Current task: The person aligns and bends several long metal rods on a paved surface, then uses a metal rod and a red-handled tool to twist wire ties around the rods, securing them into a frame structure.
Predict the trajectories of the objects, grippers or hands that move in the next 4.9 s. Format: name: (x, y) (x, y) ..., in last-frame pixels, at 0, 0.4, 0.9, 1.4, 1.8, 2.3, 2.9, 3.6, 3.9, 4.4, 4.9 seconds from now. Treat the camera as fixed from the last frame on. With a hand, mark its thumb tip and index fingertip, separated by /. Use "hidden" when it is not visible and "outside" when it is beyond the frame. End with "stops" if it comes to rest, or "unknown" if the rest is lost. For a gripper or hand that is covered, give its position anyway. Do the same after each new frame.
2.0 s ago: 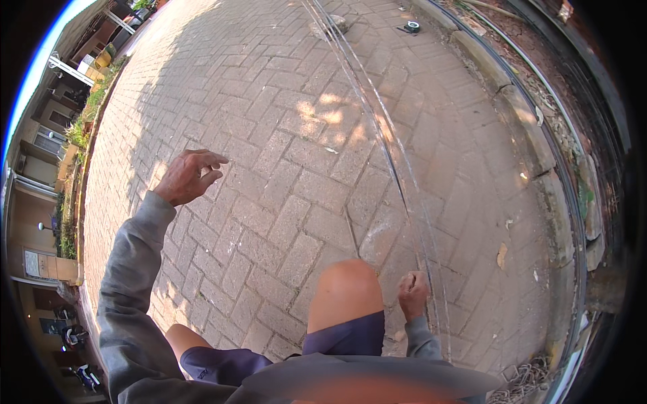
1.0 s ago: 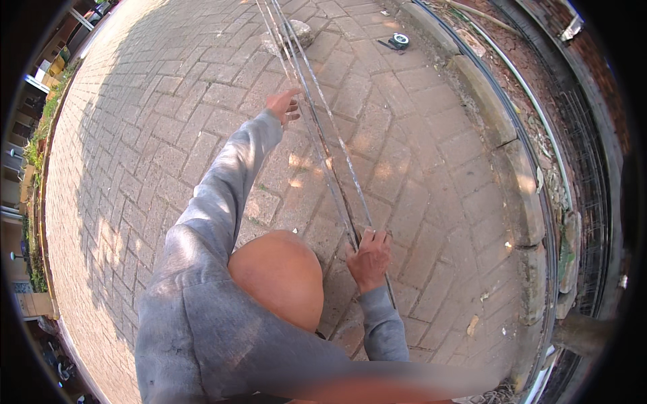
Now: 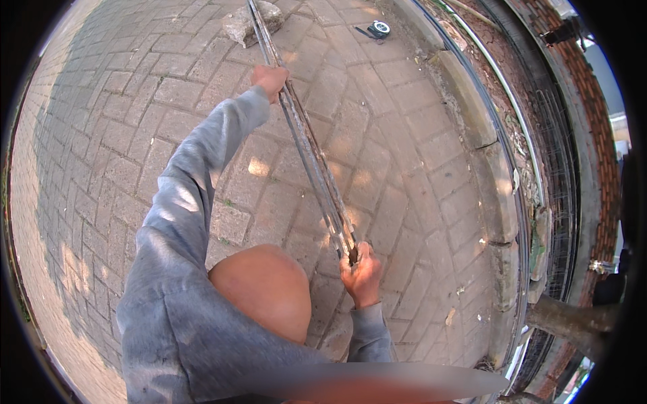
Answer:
bundle of long metal rods: (336, 217) (334, 219) (340, 222) (331, 237) (388, 332) stops
short thin metal rod: (318, 342) (318, 342) (318, 342) (318, 342) (318, 342) (318, 342) (318, 342) (318, 342) (318, 342) (359, 397) (386, 343)
gray flip-flop: hidden hidden hidden (358, 385) (358, 385) outside (460, 372) (453, 336) stops
gray flip-flop: (273, 297) (273, 297) (273, 297) (273, 297) (273, 297) (266, 281) (258, 276) (552, 278) (469, 370) stops
left hand: (286, 73)/(282, 78) (279, 73)/(272, 78) (284, 70)/(277, 77) (281, 76)/(258, 77) (299, 253)/(312, 248) (285, 254)/(289, 253) (281, 235)/(288, 233) (563, 254)/(578, 234) (340, 378)/(350, 379) (346, 369)/(349, 367) (359, 334)/(362, 328)
right hand: (346, 256)/(354, 251) (353, 233)/(364, 233) (359, 222)/(360, 227) (378, 252)/(385, 243) (365, 400)/(366, 401) (282, 402)/(284, 400) (438, 403)/(434, 397) (334, 398)/(333, 391) outside outside (390, 387)/(383, 386)

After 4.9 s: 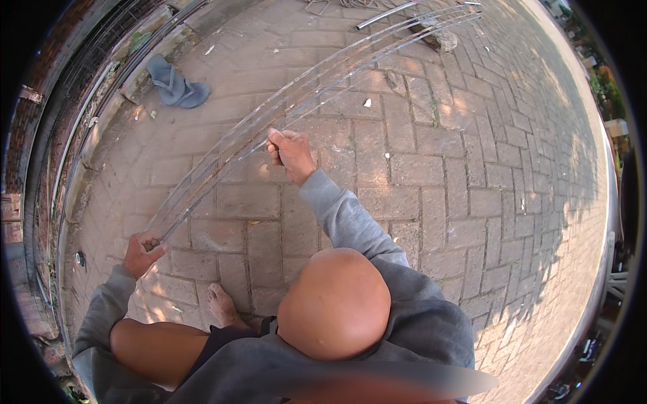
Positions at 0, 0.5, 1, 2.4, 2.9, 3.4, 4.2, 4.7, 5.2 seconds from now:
short thin metal rod: (258, 146) (251, 154) (251, 156) (249, 160) (241, 170) (240, 170) (243, 171) stops
small white chalk piece: hidden hidden hidden (315, 127) (254, 159) (248, 159) (256, 163) (258, 159) (251, 161)
left hand: (164, 247)/(165, 243) (183, 226)/(181, 228) stops
right hand: (271, 132)/(271, 145) (256, 140)/(263, 153) (279, 154)/(278, 162) (311, 126)/(315, 126) (256, 160)/(258, 157) (251, 162)/(252, 158) (258, 167)/(260, 163) (259, 160)/(262, 157) (252, 161)/(253, 158)

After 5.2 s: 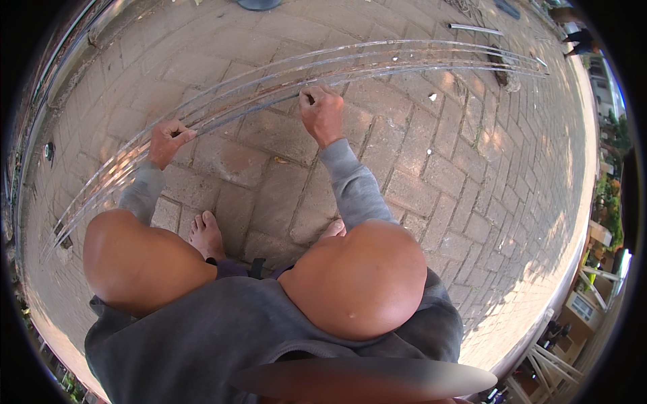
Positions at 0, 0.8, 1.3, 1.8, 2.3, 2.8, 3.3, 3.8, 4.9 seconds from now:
short thin metal rod: (283, 96) (297, 88) (272, 96) (247, 110) (221, 121) (183, 143) (177, 148) (176, 151) (173, 157)
small white chalk piece: (302, 94) (356, 69) (362, 72) (307, 93) (230, 123) (240, 127) (215, 135) (197, 143) (125, 182)
left hand: (191, 134)/(185, 138) (187, 133)/(182, 135) (188, 138)/(185, 132) (196, 136)/(196, 129) (201, 135)/(199, 133) (206, 133)/(207, 132) (215, 125)/(216, 125) (215, 128)/(218, 127) (230, 124)/(233, 124)
right hand: (303, 95)/(305, 93) (356, 67)/(352, 78) (362, 69)/(359, 78) (307, 103)/(306, 94) (231, 125)/(232, 121) (239, 130)/(240, 126) (217, 183)/(217, 178) (208, 175)/(209, 169) (126, 186)/(124, 183)

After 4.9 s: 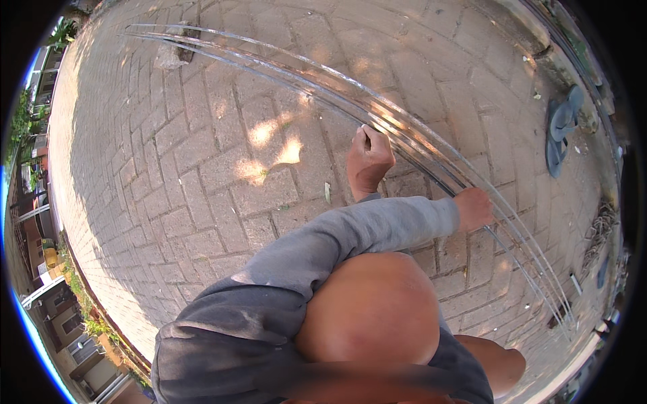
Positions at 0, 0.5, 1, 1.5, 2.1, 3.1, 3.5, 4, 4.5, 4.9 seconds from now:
short thin metal rod: (404, 157) (385, 146) (361, 142) (366, 143) (516, 243) (253, 11) outside outside (264, 66) (238, 79)
small white chalk piece: (364, 127) (299, 124) (284, 90) (289, 152) (338, 202) hidden hidden hidden hidden hidden
left hand: (476, 218)/(476, 218) (475, 223)/(475, 220) (466, 225)/(467, 225) (465, 224)/(466, 221) (516, 250)/(513, 244) (154, 59)/(149, 62) (176, 44)/(172, 45) (164, 21)/(159, 25) (157, 41)/(152, 41) (164, 48)/(158, 46)
right hand: (361, 131)/(363, 127) (301, 133)/(301, 126) (283, 90)/(286, 86) (286, 171)/(290, 166) (342, 185)/(340, 186) (490, 246)/(488, 238) (428, 205)/(430, 205) (369, 170)/(380, 179) (363, 169)/(372, 173) (369, 165)/(374, 173)

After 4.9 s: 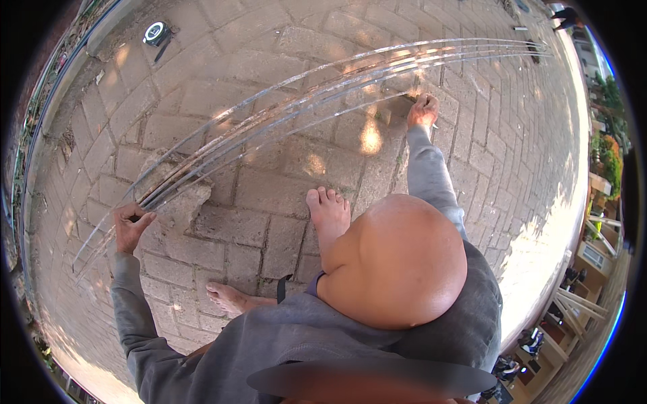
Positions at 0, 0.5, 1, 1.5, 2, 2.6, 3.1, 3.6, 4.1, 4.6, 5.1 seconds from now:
short thin metal rod: (293, 132) (267, 147) (251, 130) (256, 126) (253, 125) (247, 131) (239, 134) (241, 134) (235, 138) (216, 146) (196, 163)
small white chalk piece: hidden hidden hidden hidden (352, 89) (351, 89) (301, 107) (300, 104) (298, 105) (237, 132) (220, 148)
left hand: (152, 216)/(141, 224) (152, 228)/(138, 238) (139, 228)/(125, 241) (139, 226)/(124, 236) (139, 218)/(133, 222) (136, 223)/(136, 219) (138, 221)/(138, 218) (138, 221)/(137, 216) (139, 221)/(137, 218) (142, 220)/(141, 215) (148, 216)/(145, 214)
right hand: (419, 91)/(421, 93) (370, 101)/(367, 101) (309, 102)/(316, 97) (353, 95)/(351, 101) (351, 89)/(351, 98) (352, 88)/(352, 97) (305, 107)/(300, 96) (302, 104)/(296, 100) (301, 105)/(295, 102) (241, 129)/(235, 127) (221, 148)/(217, 148)

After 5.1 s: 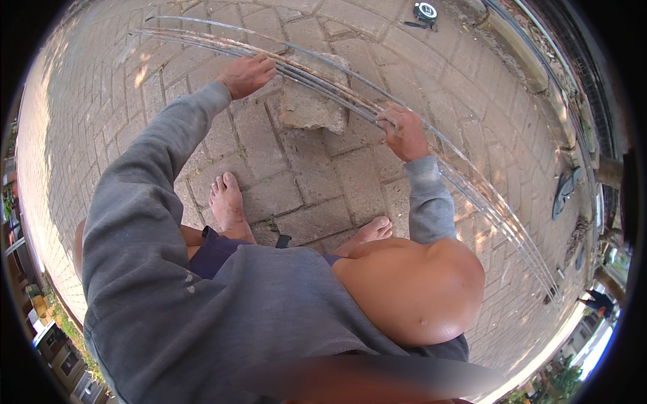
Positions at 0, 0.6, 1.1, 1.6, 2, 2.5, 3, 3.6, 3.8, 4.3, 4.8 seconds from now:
short thin metal rod: (344, 103) (302, 77) (310, 81) (320, 86) hidden hidden hidden hidden hidden hidden hidden
small white chalk piece: (380, 122) (305, 73) (302, 69) (245, 48) (249, 52) (206, 30) (194, 34) (186, 33) (184, 32) (172, 21) (166, 22)
left hand: (264, 77)/(266, 73) (274, 79)/(272, 77) (283, 79)/(278, 78) (289, 80)/(286, 75) (295, 83)/(295, 75) (303, 87)/(301, 78) (339, 76)/(340, 71) (328, 83)/(329, 76) (321, 84)/(321, 75) (333, 79)/(334, 71) (330, 78)/(331, 70)
right hand: (381, 123)/(378, 120) (308, 76)/(305, 75) (302, 65)/(303, 64) (245, 47)/(244, 45) (250, 51)/(249, 50) (206, 29)/(207, 27) (194, 32)/(192, 31) (206, 32)/(205, 30) (185, 30)/(184, 29) (171, 23)/(170, 23) (170, 25)/(170, 22)

